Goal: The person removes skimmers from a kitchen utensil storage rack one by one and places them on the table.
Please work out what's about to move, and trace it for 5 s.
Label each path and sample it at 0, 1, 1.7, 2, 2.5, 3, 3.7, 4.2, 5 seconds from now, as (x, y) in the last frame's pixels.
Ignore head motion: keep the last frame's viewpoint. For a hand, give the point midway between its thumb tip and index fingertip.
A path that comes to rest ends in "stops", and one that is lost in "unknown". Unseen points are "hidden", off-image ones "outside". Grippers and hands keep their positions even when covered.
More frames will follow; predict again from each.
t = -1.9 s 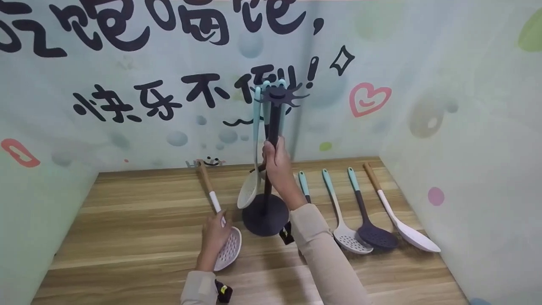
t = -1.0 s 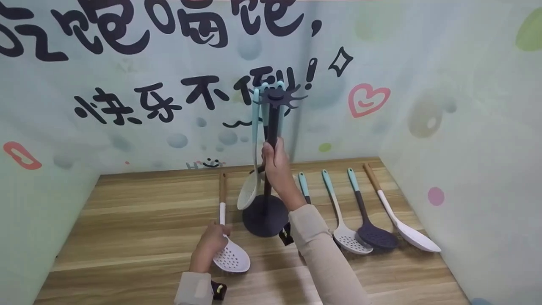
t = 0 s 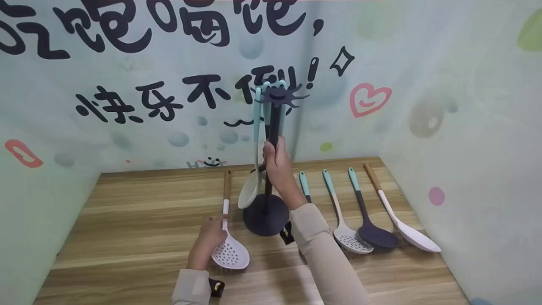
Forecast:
cream skimmer with teal handle: (256, 148) (255, 149) (252, 152) (248, 153) (236, 150) (201, 174) (185, 195) (188, 208) (199, 215)
left hand: (225, 217) (252, 128) (256, 138) (252, 139) (241, 135) (204, 151) (188, 172) (191, 187) (203, 206)

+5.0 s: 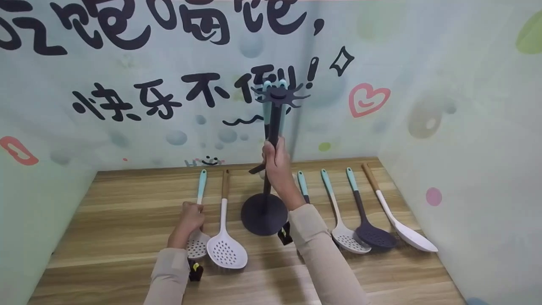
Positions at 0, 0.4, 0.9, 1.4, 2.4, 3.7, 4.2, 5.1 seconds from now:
dark skimmer with teal handle: (267, 131) (267, 131) (267, 131) (267, 131) (250, 134) (198, 136) (167, 179) (167, 210)
left hand: (201, 205) (202, 207) (224, 164) (258, 122) (253, 125) (201, 122) (171, 154) (169, 185)

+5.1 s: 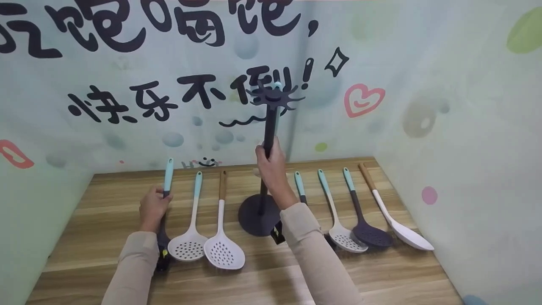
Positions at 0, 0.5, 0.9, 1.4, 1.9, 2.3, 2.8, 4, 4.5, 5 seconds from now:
cream skimmer with teal handle: (276, 130) (276, 130) (276, 130) (276, 130) (276, 130) (276, 130) (275, 130) (250, 133) (224, 142) (161, 164)
left hand: (166, 187) (174, 204) (173, 206) (177, 199) (222, 148) (260, 120) (274, 115) (259, 117) (234, 111) (170, 132)

